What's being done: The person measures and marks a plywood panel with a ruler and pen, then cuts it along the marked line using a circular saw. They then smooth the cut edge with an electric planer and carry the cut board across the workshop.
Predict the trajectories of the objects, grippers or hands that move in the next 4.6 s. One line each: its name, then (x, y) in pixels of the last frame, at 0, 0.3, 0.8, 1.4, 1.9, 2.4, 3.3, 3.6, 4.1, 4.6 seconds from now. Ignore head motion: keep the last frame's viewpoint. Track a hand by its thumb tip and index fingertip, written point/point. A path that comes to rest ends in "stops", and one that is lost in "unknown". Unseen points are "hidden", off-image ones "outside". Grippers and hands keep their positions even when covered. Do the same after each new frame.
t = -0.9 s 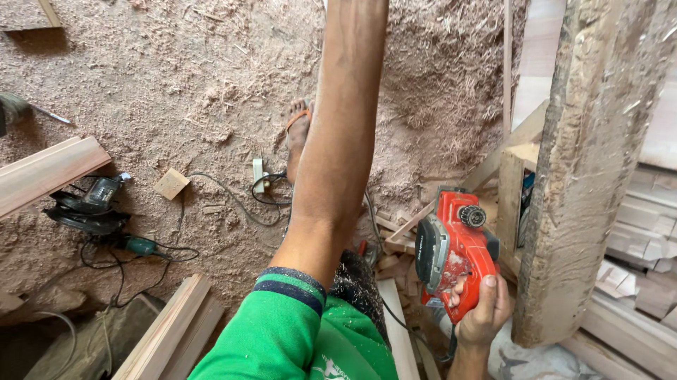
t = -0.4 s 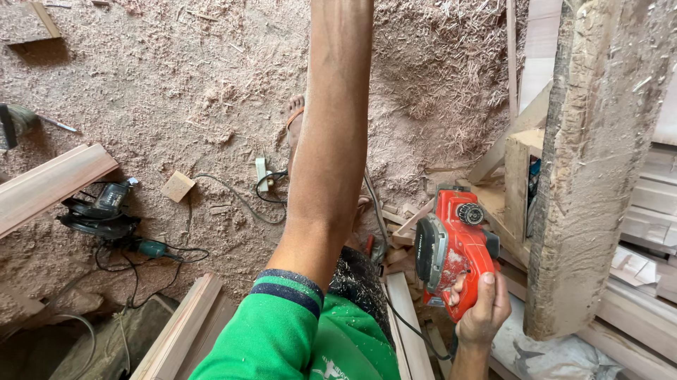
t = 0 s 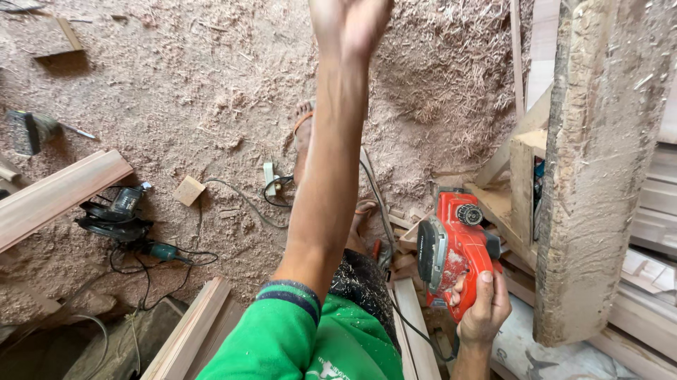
red electric planer: (458, 251) (467, 259) (420, 247) (405, 216) (379, 68) (475, 165) (597, 288) (619, 259) (623, 252) hidden
cut wooden panel: hidden (362, 83) (371, 117) (367, 105) (359, 108) (360, 87) (340, 61) (381, 26) (419, 4) outside
right hand: (489, 273)/(471, 267) (501, 289)/(484, 277) (449, 289)/(431, 276) (431, 261)/(416, 248) (417, 76)/(396, 95) unknown

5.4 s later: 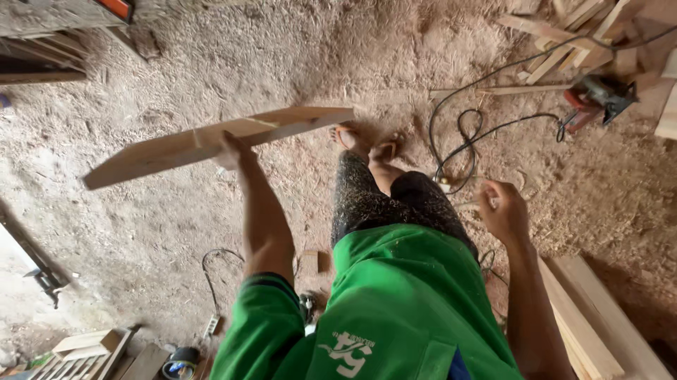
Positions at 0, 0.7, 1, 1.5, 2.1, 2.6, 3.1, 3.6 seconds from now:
cut wooden panel: (217, 142) (184, 143) (181, 153) (185, 161) (129, 169) (87, 198) (109, 203) (104, 201)
left hand: (212, 123)/(211, 136) (206, 137)/(206, 144) (210, 140)/(203, 147) (238, 154)/(247, 156) (124, 228)/(140, 214) (141, 225)/(148, 216) (182, 192)/(187, 191) (91, 203)/(129, 188)
right hand: (476, 191)/(481, 181) (393, 259)/(400, 250) (355, 279)/(362, 273) (344, 284)/(351, 277) (333, 245)/(342, 234) (309, 249)/(317, 236) (294, 255)/(303, 243) (323, 234)/(331, 221)

